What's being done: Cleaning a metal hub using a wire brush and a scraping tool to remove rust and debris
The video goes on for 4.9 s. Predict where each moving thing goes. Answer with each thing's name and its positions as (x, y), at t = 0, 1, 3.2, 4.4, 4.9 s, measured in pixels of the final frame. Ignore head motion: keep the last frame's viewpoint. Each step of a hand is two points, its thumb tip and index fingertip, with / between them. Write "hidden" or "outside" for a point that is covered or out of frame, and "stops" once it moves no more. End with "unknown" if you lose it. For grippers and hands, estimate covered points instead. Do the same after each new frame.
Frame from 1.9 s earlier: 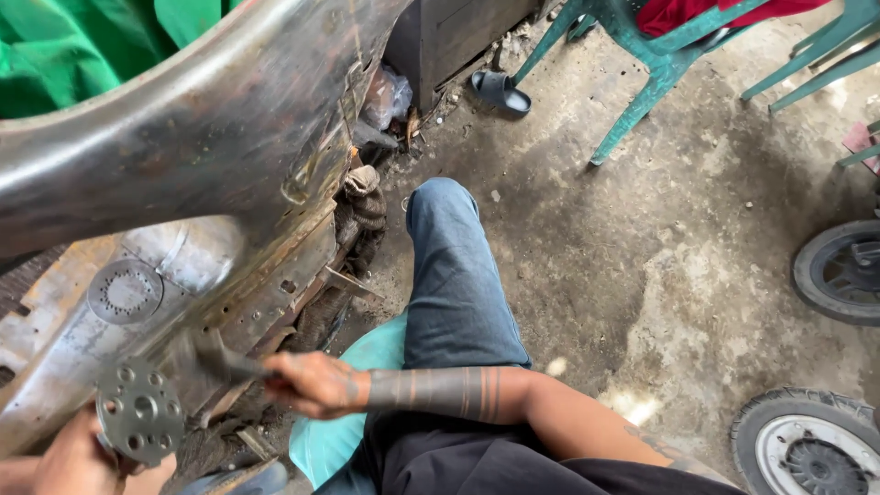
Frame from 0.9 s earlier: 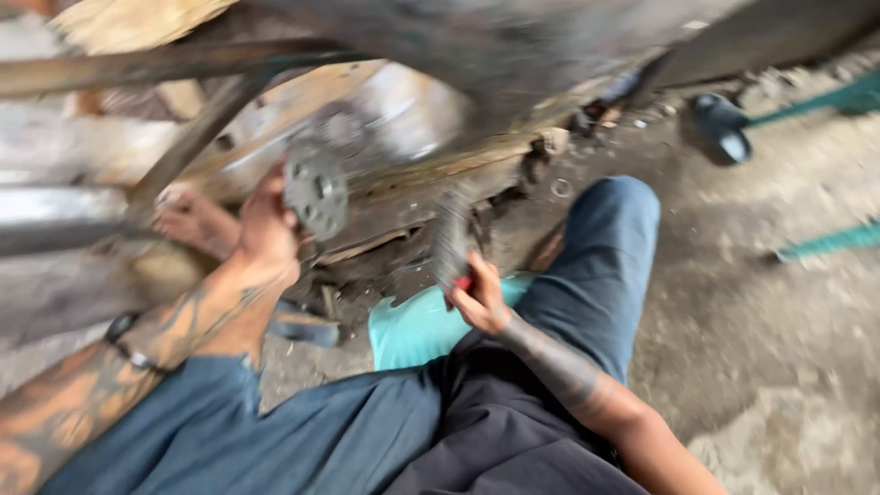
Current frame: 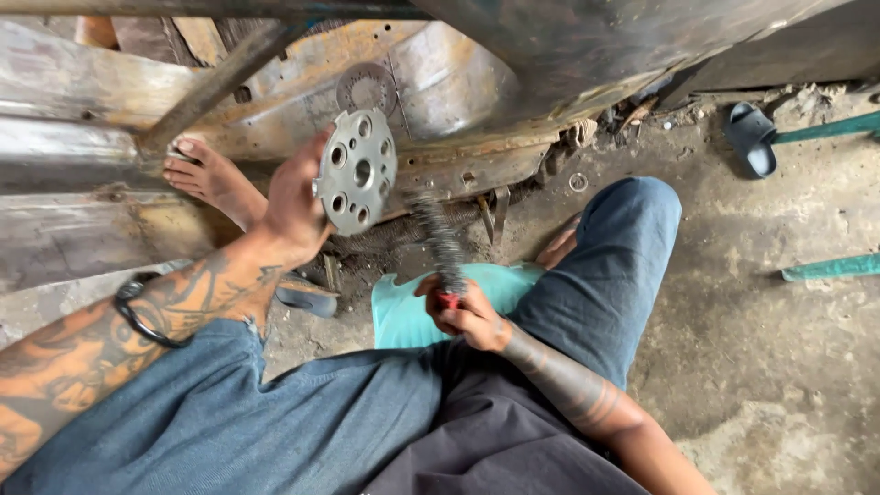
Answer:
round perforated metal hub: (356, 172) (359, 197) (323, 178) (291, 180) (300, 187)
wire brush with red handle: (440, 252) (393, 254) (462, 168) (416, 213) (411, 231)
left hand: (315, 180)/(329, 168) (344, 182)/(367, 200) (345, 166)/(353, 147) (286, 195)/(305, 185) unknown
right hand: (441, 317)/(421, 296) (425, 290)/(424, 270) (477, 222)/(477, 205) (437, 279)/(449, 255) (434, 277)/(438, 271)

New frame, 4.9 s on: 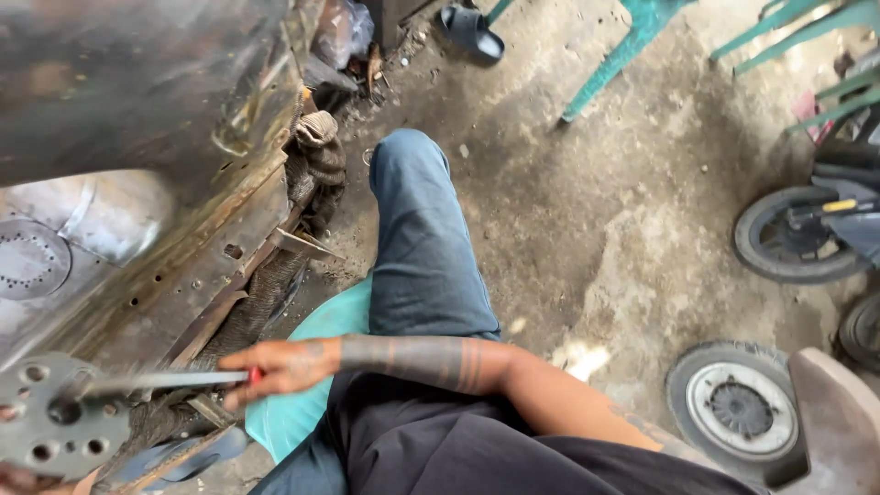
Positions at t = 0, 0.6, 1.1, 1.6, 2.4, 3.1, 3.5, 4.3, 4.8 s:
round perforated metal hub: (20, 427) (46, 422) outside (128, 344) (171, 302) (235, 240) (232, 248) stops
wire brush with red handle: (172, 381) (182, 323) (249, 248) (234, 283) (232, 237) (278, 216) (274, 216) (243, 232) (274, 251)
right hand: (235, 400)/(244, 383) (232, 362)/(226, 344) (272, 301)/(281, 303) (251, 319)/(259, 316) (248, 289)/(253, 294) (263, 265)/(272, 272) (259, 265)/(268, 271) (272, 279)/(284, 276) (298, 270)/(320, 284)

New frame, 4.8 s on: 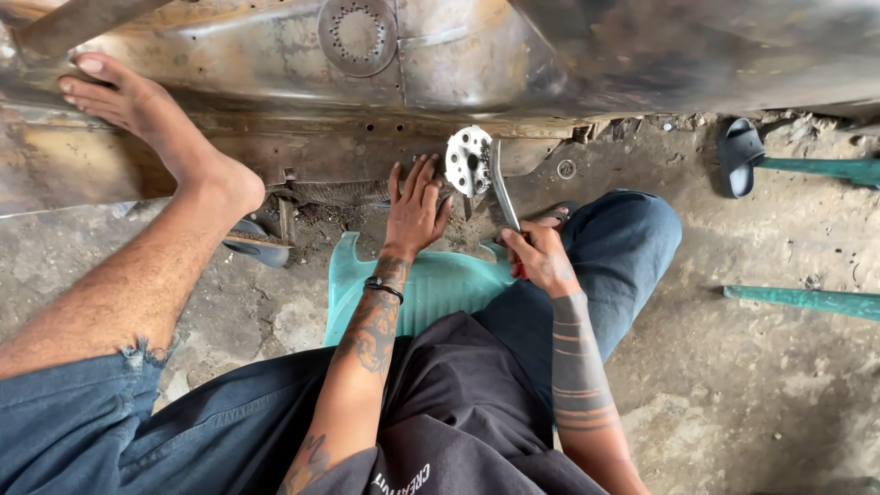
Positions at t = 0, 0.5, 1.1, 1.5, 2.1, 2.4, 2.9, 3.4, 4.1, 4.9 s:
wire brush with red handle: (503, 199) (488, 186) (505, 179) (497, 186) (500, 187) (507, 185) (492, 188) (483, 194) (496, 187) (488, 200)
left hand: (455, 195)/(442, 183) (467, 175)/(459, 148) (474, 177)/(463, 150) (472, 183)/(462, 154) (475, 186)/(464, 157) (478, 180)/(463, 157) (468, 185)/(459, 161) (460, 189)/(456, 163) (469, 180)/(457, 158) (469, 177)/(457, 156)
right hand: (503, 230)/(504, 255) (504, 219)/(510, 235) (517, 215)/(519, 228) (515, 213)/(516, 224) (515, 220)/(522, 234) (510, 223)/(520, 234) (505, 222)/(515, 239) (499, 224)/(513, 239) (507, 215)/(520, 234) (511, 219)/(516, 241)

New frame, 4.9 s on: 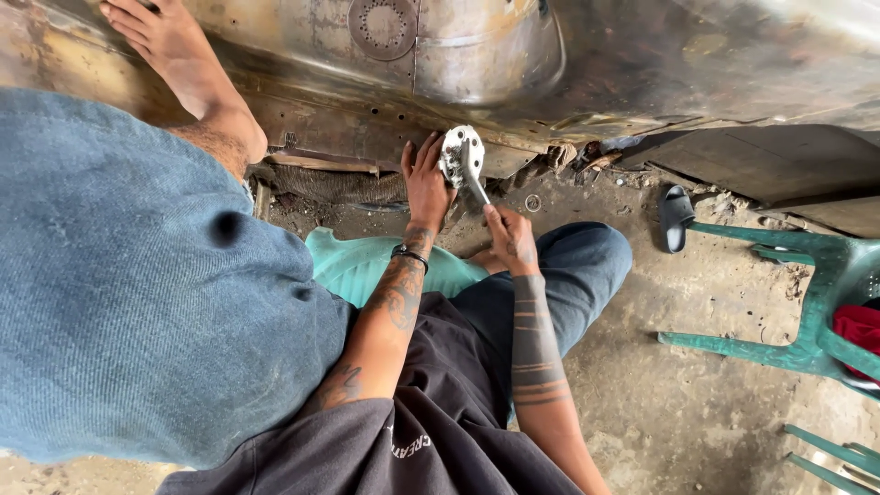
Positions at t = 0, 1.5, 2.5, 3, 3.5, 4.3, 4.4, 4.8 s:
wire brush with red handle: (474, 183) (488, 169) (487, 167) (490, 167) (485, 167) (485, 169) (489, 168) (479, 174)

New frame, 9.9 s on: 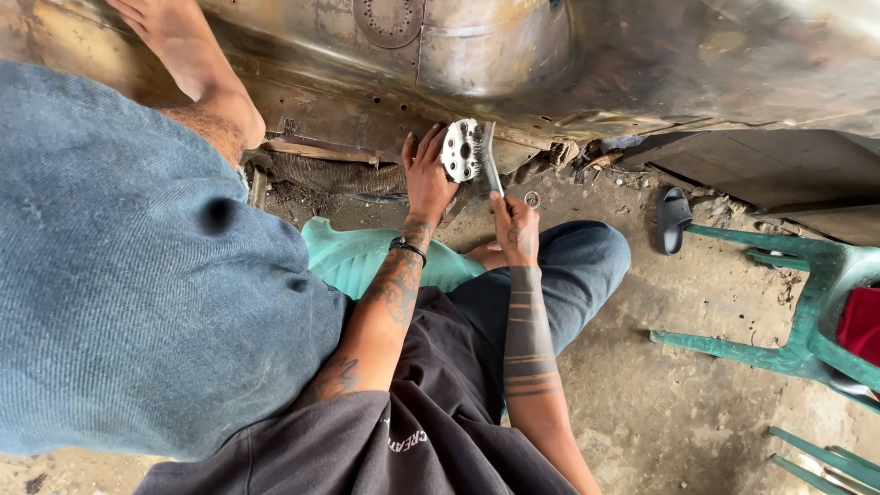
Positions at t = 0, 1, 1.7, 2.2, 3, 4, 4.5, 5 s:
wire brush with red handle: (490, 165) (489, 166) (491, 169) (470, 180) (483, 174) (485, 167) (489, 163) (492, 162)
left hand: (461, 158)/(456, 136) (459, 161)/(454, 136) (455, 152)/(450, 132) (439, 177)/(424, 134) (464, 176)/(460, 135) (457, 172)/(458, 141) (461, 164)/(459, 141) (460, 164)/(459, 143)
right hand: (492, 194)/(492, 219) (492, 193)/(491, 216) (499, 196)/(493, 210) (486, 216)/(489, 228) (494, 199)/(499, 224) (495, 193)/(489, 214) stops

